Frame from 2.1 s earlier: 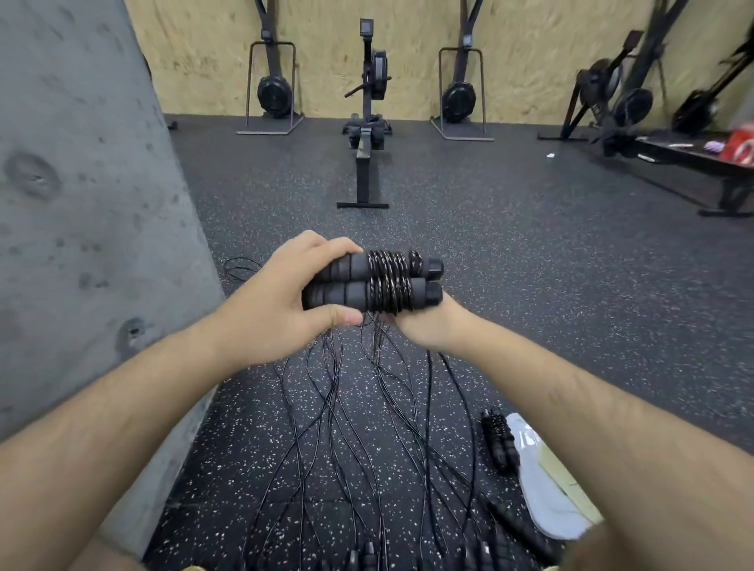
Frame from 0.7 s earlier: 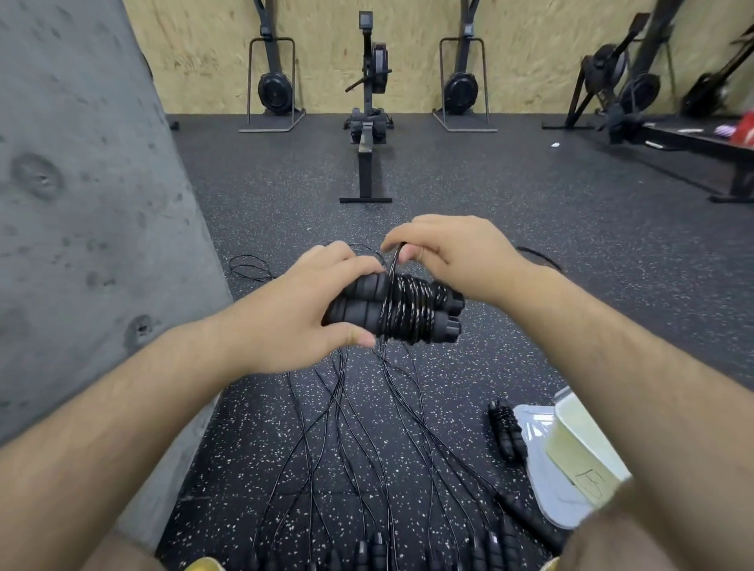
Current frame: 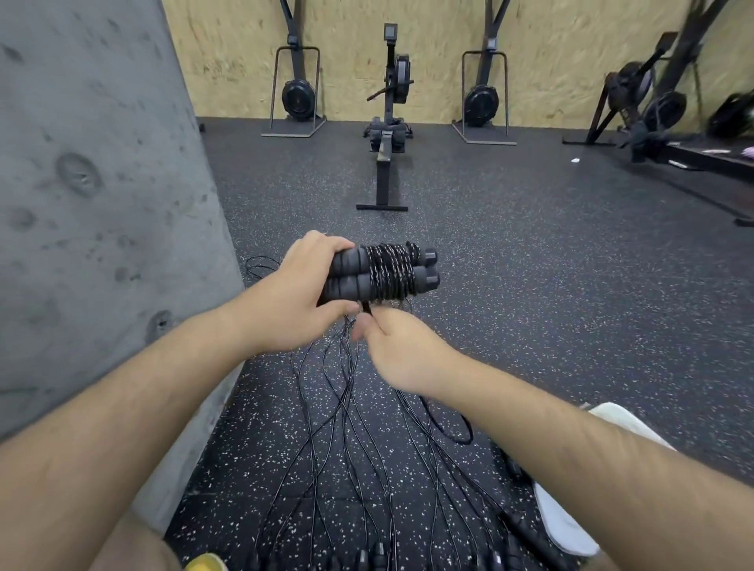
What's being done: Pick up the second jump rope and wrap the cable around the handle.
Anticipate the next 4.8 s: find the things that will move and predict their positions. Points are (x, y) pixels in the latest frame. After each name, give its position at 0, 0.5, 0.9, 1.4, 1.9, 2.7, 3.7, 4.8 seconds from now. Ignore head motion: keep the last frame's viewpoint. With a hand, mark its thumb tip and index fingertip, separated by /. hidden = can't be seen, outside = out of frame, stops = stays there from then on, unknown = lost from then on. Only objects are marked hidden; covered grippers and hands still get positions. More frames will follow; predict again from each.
black jump rope with foam handles: (377, 272) (367, 280) (400, 329) (403, 268) (373, 239) (340, 209) (352, 212) (355, 215)
left hand: (355, 306)/(353, 254) (340, 303)/(349, 253) (365, 345)/(390, 296) (379, 309)/(378, 250) (370, 280)/(355, 198) (323, 215)/(329, 160) (333, 220)/(338, 164) (350, 260)/(347, 166)
right hand: (360, 316)/(353, 339) (364, 328)/(387, 359) (413, 259)/(416, 269) (385, 317)/(372, 326) (371, 284)/(357, 286) (344, 272)/(334, 219) (374, 256)/(374, 270) (372, 246)/(371, 261)

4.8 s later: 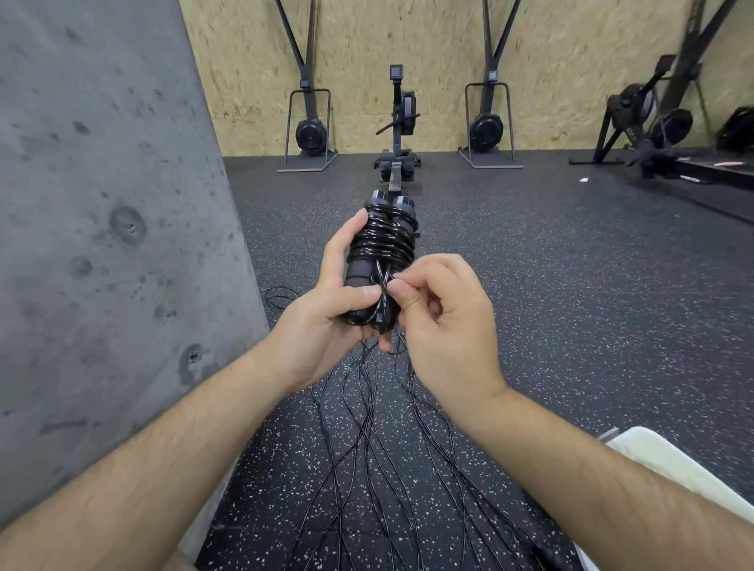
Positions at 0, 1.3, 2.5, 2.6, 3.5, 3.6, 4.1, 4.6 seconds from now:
black jump rope with foam handles: (382, 257) (403, 257) (387, 276) (389, 278) (398, 278) (405, 281) (488, 284) (556, 414)
left hand: (379, 298)/(372, 213) (398, 320)/(391, 231) (394, 350)/(398, 265) (396, 352)/(404, 273) (393, 344)/(397, 259) (402, 343)/(405, 256) (494, 323)/(477, 256) (568, 443)/(552, 394)
right hand: (398, 284)/(397, 298) (397, 288)/(403, 309) (377, 320)/(385, 318) (378, 324)/(384, 322) (388, 313)/(399, 267) (396, 314)/(400, 266) (492, 291)/(473, 266) (555, 426)/(547, 403)

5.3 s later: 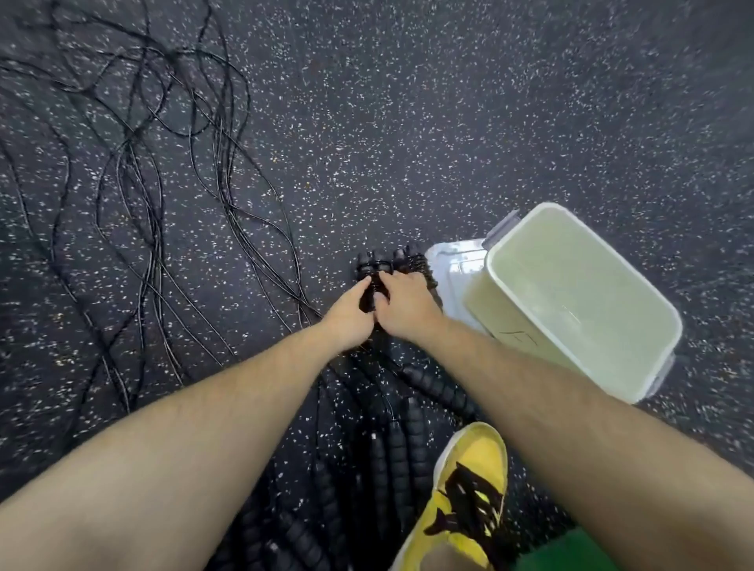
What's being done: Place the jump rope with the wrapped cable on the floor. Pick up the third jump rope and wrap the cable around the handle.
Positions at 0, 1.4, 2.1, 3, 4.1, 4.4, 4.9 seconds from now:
black jump rope with foam handles: (375, 283) (372, 331) stops
black jump rope with foam handles: (441, 392) (284, 379) hidden hidden hidden hidden hidden
left hand: (371, 310)/(367, 274) (269, 222)/(303, 227) unknown
right hand: (379, 292)/(386, 273) (307, 278)/(325, 312) unknown

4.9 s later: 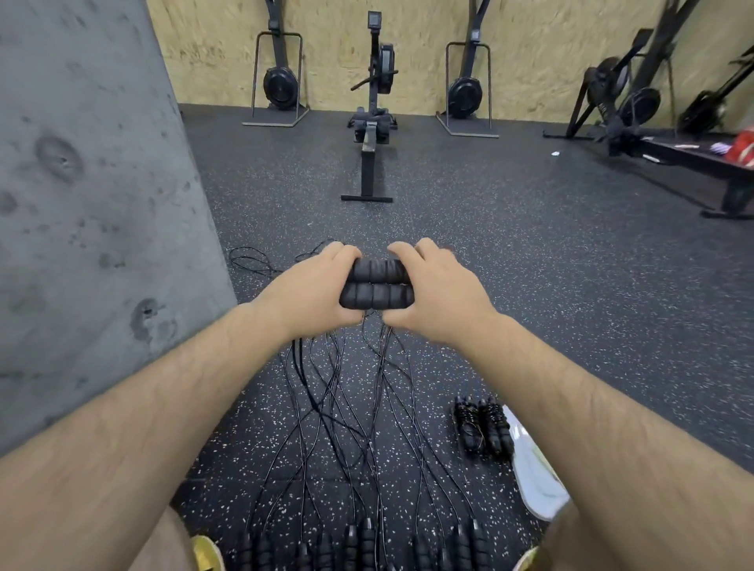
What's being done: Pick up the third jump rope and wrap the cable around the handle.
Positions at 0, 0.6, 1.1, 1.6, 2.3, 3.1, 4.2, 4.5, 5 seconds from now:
black jump rope with foam handles: (377, 284) (376, 277) (362, 260) (317, 238) (308, 272) (334, 277) (343, 284) (345, 292) (367, 297)
left hand: (359, 309)/(359, 269) (366, 301)/(361, 260) (368, 286)/(352, 218) (320, 268)/(294, 233) (304, 300)/(299, 247) (331, 305)/(320, 236) (343, 310)/(326, 264) (345, 317)/(331, 270) (363, 320)/(360, 275)
right hand: (385, 312)/(392, 255) (382, 295)/(397, 266) (366, 285)/(420, 195) (217, 326)/(219, 333) (368, 277)/(367, 294) (378, 277)/(386, 286) (393, 288)/(396, 294) (401, 262)/(392, 264) (400, 269)/(398, 281)

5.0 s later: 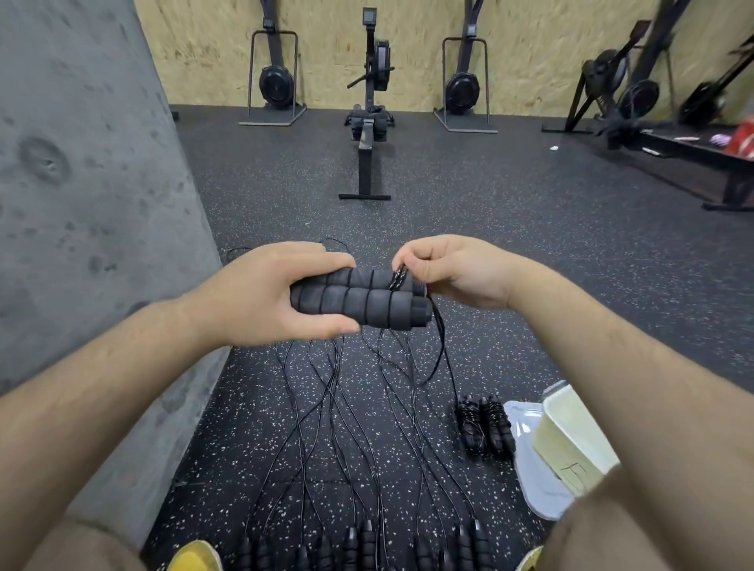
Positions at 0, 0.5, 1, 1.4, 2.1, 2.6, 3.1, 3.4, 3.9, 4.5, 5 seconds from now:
black jump rope with foam handles: (359, 298) (346, 229) (316, 235) (340, 284) (360, 254) (300, 245) (344, 310) (353, 289) (324, 261) (343, 284) (387, 313)
left hand: (355, 322)/(352, 275) (348, 252)/(335, 230) (318, 265)/(290, 221) (335, 308)/(314, 264) (359, 280)/(328, 239) (297, 273)/(265, 235) (342, 329)/(331, 276) (348, 313)/(330, 260) (318, 290)/(292, 237) (347, 310)/(317, 268) (380, 341)/(369, 283)
right hand: (394, 268)/(391, 280) (371, 241)/(348, 245) (349, 279)/(355, 313) (383, 249)/(387, 258) (381, 278)/(381, 303) (332, 283)/(332, 317) (366, 249)/(361, 258) (361, 294)/(364, 290) (327, 300)/(317, 330) (366, 301)/(381, 319) (386, 265)/(383, 272)

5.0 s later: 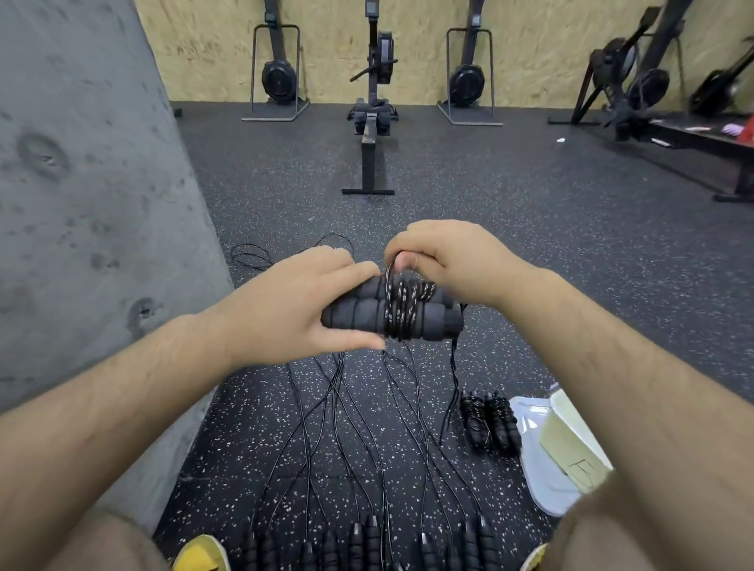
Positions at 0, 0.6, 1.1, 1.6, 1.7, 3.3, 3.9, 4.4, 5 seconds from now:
black jump rope with foam handles: (390, 308) (366, 272) (348, 252) (351, 251) (352, 248) (349, 243) (379, 319) (387, 287) (352, 243)
left hand: (383, 337)/(372, 279) (348, 309)/(348, 247) (336, 288)/(327, 230) (337, 283)/(329, 222) (336, 280)/(329, 218) (331, 282)/(324, 218) (350, 346)/(378, 286) (365, 331)/(380, 258) (343, 286)/(319, 231)
right hand: (389, 259)/(386, 267) (369, 295)/(368, 304) (337, 281)/(325, 305) (340, 283)/(331, 316) (341, 281)/(334, 314) (359, 285)/(353, 319) (375, 254)/(406, 265) (380, 233)/(362, 245) (340, 286)/(331, 290)

